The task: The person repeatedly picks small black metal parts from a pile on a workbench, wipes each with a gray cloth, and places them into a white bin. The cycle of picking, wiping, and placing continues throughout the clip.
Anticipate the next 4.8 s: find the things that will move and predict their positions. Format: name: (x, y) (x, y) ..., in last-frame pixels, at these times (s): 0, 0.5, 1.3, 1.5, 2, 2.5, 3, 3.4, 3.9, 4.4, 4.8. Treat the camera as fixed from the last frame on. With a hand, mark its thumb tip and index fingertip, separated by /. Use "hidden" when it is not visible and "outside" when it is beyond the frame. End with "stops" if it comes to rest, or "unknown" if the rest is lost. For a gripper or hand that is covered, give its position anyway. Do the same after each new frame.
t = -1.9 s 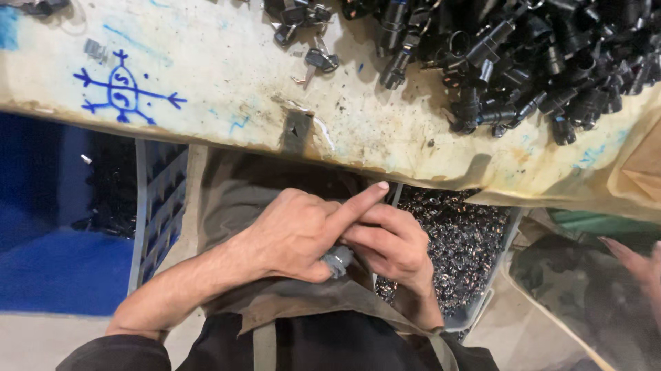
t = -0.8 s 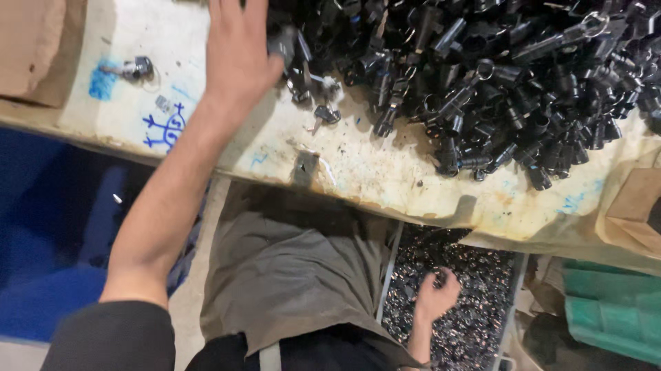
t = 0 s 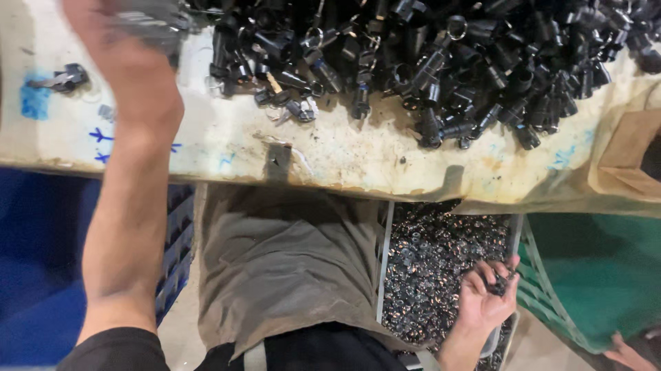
black lock barrel: hidden (311, 238) (321, 254) (253, 243) (111, 220) hidden hidden hidden hidden hidden hidden
black lock barrel: hidden hidden hidden hidden hidden (110, 41) (316, 242) (209, 231) (116, 221) hidden hidden
handful of small black switch inserts: (498, 282) (372, 241) (358, 245) (355, 247) (346, 250) (365, 237) (325, 238) (338, 237) (351, 236) (360, 249) (353, 241)
left hand: outside (341, 239)/(328, 219) (324, 276)/(344, 204) (307, 286)/(340, 211) (113, 201)/(84, 191) (144, 65)/(107, 43) (325, 259)/(328, 203) (307, 299)/(339, 214) (119, 202)/(99, 189) (198, 53)/(183, 24) (314, 238)/(309, 203)
right hand: (519, 274)/(518, 261) (387, 217)/(373, 219) (329, 261)/(332, 251) (322, 264)/(319, 254) (359, 229)/(343, 237) (383, 234)/(369, 225) (324, 258)/(336, 241) (328, 269)/(321, 259) (363, 217)/(340, 233) (373, 241)/(366, 230) (354, 245)/(363, 229)

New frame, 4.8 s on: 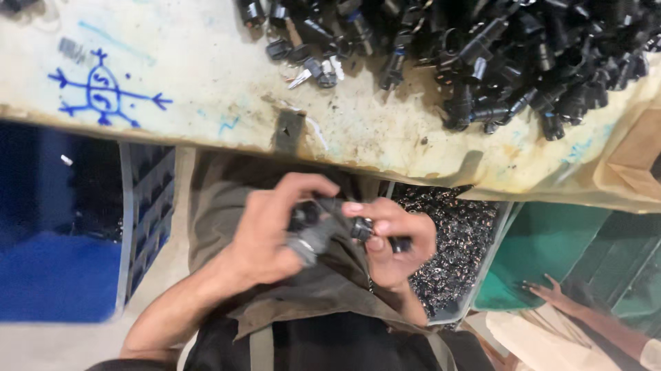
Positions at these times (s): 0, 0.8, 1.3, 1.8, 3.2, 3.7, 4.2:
black lock barrel: (303, 216) (74, 172) hidden hidden hidden hidden hidden
black lock barrel: hidden hidden hidden hidden hidden (303, 213) (327, 237)
handful of small black switch inserts: (372, 233) (362, 205) (357, 217) (378, 230) (385, 218) (373, 223) hidden
left hand: (329, 226)/(326, 186) (117, 152)/(80, 130) (209, 85)/(213, 37) (122, 84)/(159, 47) unknown
right hand: (373, 238)/(384, 220) (370, 202)/(355, 163) (376, 210)/(354, 184) (396, 219)/(376, 204) (407, 217)/(393, 207) (390, 225)/(389, 211) (331, 242)/(339, 230)

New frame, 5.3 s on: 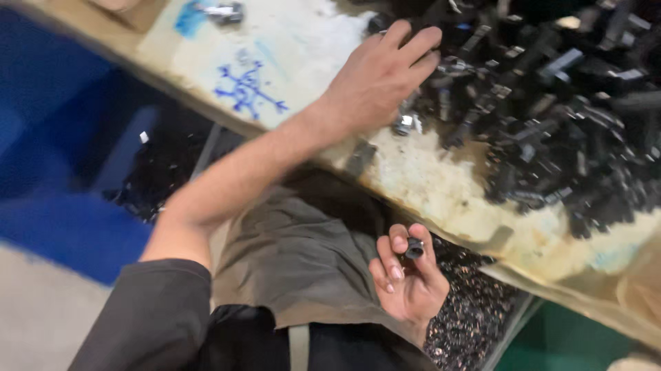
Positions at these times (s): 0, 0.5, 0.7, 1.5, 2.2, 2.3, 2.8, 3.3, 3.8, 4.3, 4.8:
black lock barrel: hidden hidden (370, 43) (348, 127) (332, 188) (349, 212) (374, 246) (276, 194) (198, 153) hidden hidden
black lock barrel: hidden hidden hidden (349, 82) (349, 82) (349, 82) (349, 82) (349, 82) (349, 82) (348, 52) (378, 232)
black lock barrel: hidden (385, 113) (390, 91) stops
handful of small black switch inserts: (414, 248) (421, 253) (419, 241) (415, 234) (410, 227) (409, 225) (385, 249) (393, 239) (401, 230) (415, 245) (415, 254)
pair of black-headed keys: (406, 123) (399, 144) stops
left hand: (400, 89)/(426, 57) (342, 102)/(391, 72) (372, 64)/(380, 34) (356, 227)/(387, 194) (350, 193)/(357, 162) (369, 219)/(379, 185) (369, 264)/(407, 210) (339, 279)/(405, 217) (213, 145)/(185, 121) (327, 80)/(340, 44) (377, 253)/(408, 191)
right hand: (426, 257)/(416, 231) (439, 250)/(425, 243) (432, 244)/(422, 228) (415, 232)/(414, 215) (423, 234)/(411, 209) (419, 237)/(411, 210) (386, 264)/(399, 256) (366, 262)/(366, 249) (416, 234)/(392, 210) (430, 255)/(422, 234) (414, 264)/(427, 255)

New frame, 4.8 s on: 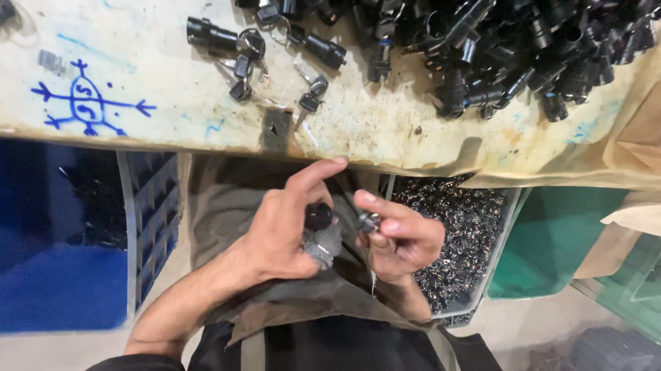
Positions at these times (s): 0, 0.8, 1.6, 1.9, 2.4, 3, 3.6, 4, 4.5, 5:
black lock barrel: (214, 37) (214, 37) (214, 37) (249, 50) (214, 162) (312, 188) (322, 147) (351, 147) (381, 191) (407, 217)
handful of small black switch inserts: hidden hidden hidden (467, 211) (505, 237) (366, 201) (395, 186) (442, 205) (415, 173) (423, 214)
left hand: (330, 234)/(334, 158) (305, 261)/(352, 177) unknown
right hand: (371, 234)/(382, 218) (326, 241)/(319, 231) (445, 159)/(486, 158) (467, 189)/(479, 181) (539, 233)/(522, 229) (388, 175)/(363, 170) (414, 163)/(397, 156) (452, 186)/(445, 176) (444, 157)/(429, 148) (385, 208)/(393, 197)

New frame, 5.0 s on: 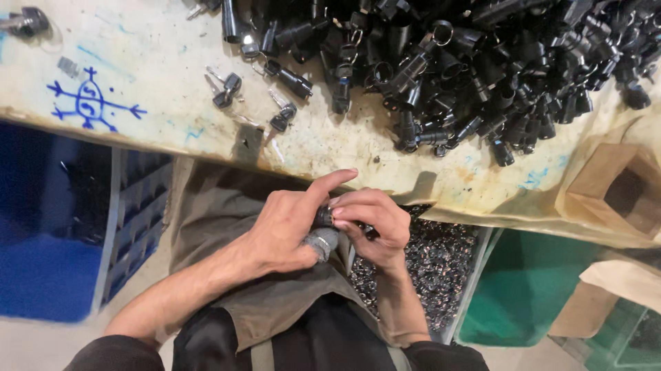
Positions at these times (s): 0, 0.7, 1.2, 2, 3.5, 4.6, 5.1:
black lock barrel: (323, 216) (170, 195) (74, 181) hidden hidden hidden hidden
black lock barrel: (293, 82) (293, 82) (293, 82) (161, 147) hidden hidden hidden
handful of small black switch inserts: (364, 229) (332, 221) (311, 216) (332, 228) (332, 217) (312, 220) (308, 210)
left hand: (323, 235)/(350, 167) (266, 227)/(291, 183) (122, 191)/(87, 163) (156, 132)/(177, 131) unknown
right hand: (331, 220)/(338, 211) (281, 226)/(278, 215) (326, 196)/(303, 194) (351, 211)/(328, 201) (350, 201)/(331, 197) (309, 214)/(297, 204) (328, 196)/(305, 186)

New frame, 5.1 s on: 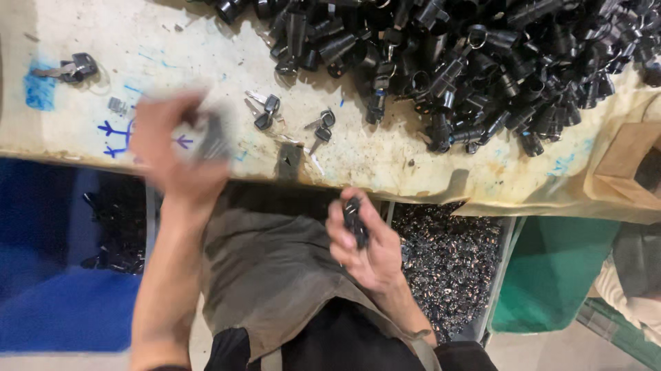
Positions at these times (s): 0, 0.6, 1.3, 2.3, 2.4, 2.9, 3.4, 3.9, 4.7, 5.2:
black lock barrel: hidden hidden hidden hidden outside (323, 235) hidden hidden hidden hidden
black lock barrel: hidden hidden hidden hidden hidden hidden hidden (2, 128) (322, 239) (314, 244)
handful of small black switch inserts: (354, 221) (367, 222) hidden (371, 225) (377, 219) (362, 232) (350, 222) (340, 213) (337, 236) hidden
left hand: (217, 107)/(195, 84) (312, 193)/(296, 162) (321, 278)/(358, 201) unknown
right hand: (372, 205)/(348, 197) (382, 233)/(378, 211) (336, 257)/(332, 248) (382, 221)/(367, 199) (390, 218)/(376, 199) (361, 240)/(375, 224) (355, 214)/(344, 206) (353, 204)/(321, 197) (335, 243)/(346, 235) (315, 247)/(325, 237)

